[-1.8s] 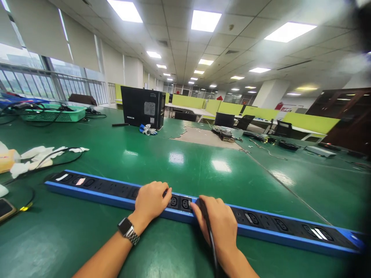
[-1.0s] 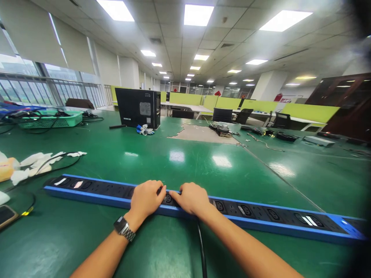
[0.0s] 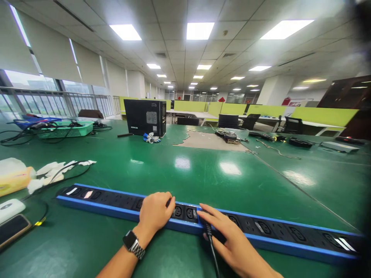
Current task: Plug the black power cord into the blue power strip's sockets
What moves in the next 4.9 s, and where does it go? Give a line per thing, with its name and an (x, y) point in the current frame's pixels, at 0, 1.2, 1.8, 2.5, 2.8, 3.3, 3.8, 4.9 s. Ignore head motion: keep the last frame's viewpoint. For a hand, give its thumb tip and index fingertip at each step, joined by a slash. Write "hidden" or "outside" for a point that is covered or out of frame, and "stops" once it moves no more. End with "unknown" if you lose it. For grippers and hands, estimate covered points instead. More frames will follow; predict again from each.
black power cord: (209, 234) (212, 153) (164, 218) (156, 238) (160, 238) (161, 222) (162, 221) (223, 220)
left hand: (172, 197)/(170, 203) (157, 181)/(160, 195) (152, 181)/(157, 192) (150, 181)/(155, 192) (146, 181)/(151, 190) (149, 181)/(145, 197) (152, 182)/(146, 199) (156, 182)/(148, 198)
right hand: (209, 233)/(197, 212) (188, 147)/(187, 159) (161, 197)/(165, 198) (157, 192)/(159, 197) (152, 197)/(158, 198) (167, 203)/(157, 199) (156, 212)/(159, 201) (203, 208)/(202, 202)

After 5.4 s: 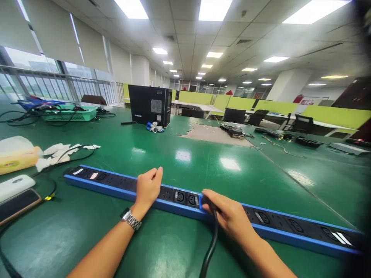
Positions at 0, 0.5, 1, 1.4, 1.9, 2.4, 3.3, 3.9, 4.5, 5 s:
black power cord: (216, 220) (210, 235) (209, 236) (211, 219) (257, 211) (272, 223) (270, 228) (267, 233) (269, 247) (265, 231)
left hand: (161, 168)/(152, 184) (161, 169)/(152, 184) (165, 172)/(157, 186) (170, 177)/(166, 185) (170, 177)/(165, 184) (170, 177)/(165, 185) (171, 178)/(166, 186) stops
right hand: (207, 205)/(200, 194) (194, 182)/(196, 193) (191, 180)/(194, 192) (216, 212)/(209, 197) (242, 198)/(238, 191) (257, 216)/(252, 203) (257, 221)/(257, 207) (272, 218)/(251, 203) (230, 193)/(235, 210) (266, 222)/(257, 207)

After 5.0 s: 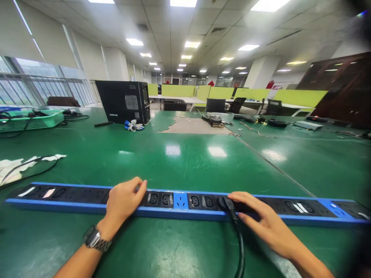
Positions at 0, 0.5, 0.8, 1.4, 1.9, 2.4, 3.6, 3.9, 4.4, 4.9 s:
black power cord: (235, 219) (236, 220) (239, 223) (240, 219) (234, 217) (237, 230) (236, 216) (206, 222) (184, 218) (183, 230)
left hand: (143, 183)/(139, 192) (144, 183)/(140, 191) (144, 183)/(140, 191) (144, 184)/(140, 192) (144, 184)/(141, 193) (145, 183)/(143, 193) (189, 224)/(187, 188) (176, 223)/(170, 197) (175, 222)/(170, 196) (209, 188)/(195, 197)
right hand: (235, 210)/(228, 197) (217, 199)/(219, 198) (222, 199)/(223, 196) (218, 202)/(219, 195) (220, 186)/(215, 191) (213, 187)/(217, 201) (217, 201)/(221, 196) (191, 202)/(196, 195) (176, 210)/(176, 196) (190, 218)/(196, 195)

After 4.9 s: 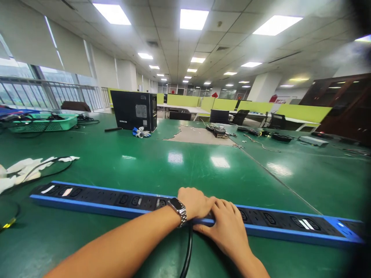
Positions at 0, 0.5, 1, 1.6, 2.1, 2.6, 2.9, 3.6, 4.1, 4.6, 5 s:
black power cord: (191, 235) (190, 233) (192, 223) (251, 227) (253, 221) (248, 220) (251, 217) (241, 229) (247, 241) (246, 242) (239, 226)
left hand: (217, 195)/(202, 203) (211, 190)/(202, 201) (163, 198)/(164, 196) stops
right hand: (197, 224)/(203, 202) (195, 218)/(198, 194) (182, 207)/(186, 204) (227, 210)/(227, 205) (230, 206)/(228, 204) (225, 205)/(225, 207) (228, 203)/(226, 207) (227, 217)/(224, 204) (214, 193)/(216, 203) (216, 194)/(219, 206) (235, 220)/(228, 208)

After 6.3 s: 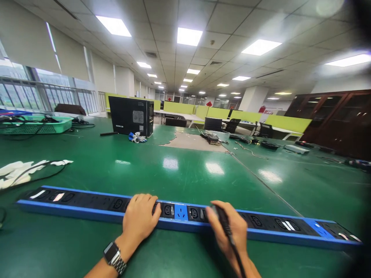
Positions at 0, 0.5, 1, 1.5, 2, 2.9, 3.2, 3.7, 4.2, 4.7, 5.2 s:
black power cord: (228, 234) (183, 225) (185, 236) (185, 234) (184, 226) (182, 233) (166, 223) (183, 227) (181, 236) (183, 233) (183, 229)
left hand: (158, 203)/(157, 201) (158, 203)/(157, 200) (157, 203)/(157, 201) (157, 202)/(157, 201) (157, 202)/(157, 202) (172, 222)/(179, 212) (169, 210)/(170, 200) (176, 217)/(186, 207) (194, 204)/(189, 210) (186, 196)/(187, 204) (169, 197)/(166, 205)
right hand: (208, 209)/(209, 206) (176, 210)/(178, 205) (167, 195)/(169, 205) (170, 195)/(169, 203) (179, 219)/(178, 206) (177, 228)/(170, 210) (204, 200)/(200, 200) (202, 201)/(198, 202) (203, 201)/(199, 202) (193, 216)/(189, 206) (175, 209)/(178, 205)

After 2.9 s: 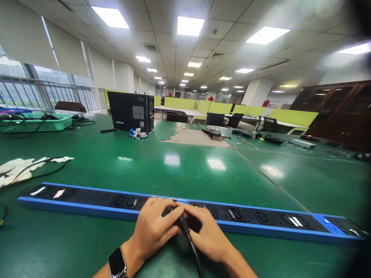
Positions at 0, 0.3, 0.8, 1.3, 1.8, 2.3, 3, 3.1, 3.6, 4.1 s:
black power cord: (186, 230) (169, 219) (187, 224) (184, 232) (186, 229) (186, 226) (247, 225) (241, 225) (236, 229) (243, 246)
left hand: (175, 219)/(182, 208) (172, 207)/(173, 197) (179, 214)/(189, 203) (198, 200)/(192, 206) (189, 192)/(190, 200) (171, 193)/(168, 201) stops
right hand: (180, 224)/(173, 206) (208, 196)/(204, 196) (206, 197)/(201, 198) (208, 197)/(203, 198) (197, 212)/(193, 202) (178, 205)/(181, 201) (223, 204)/(222, 202) (222, 206)/(222, 204) (228, 220)/(220, 203) (211, 196)/(212, 206)

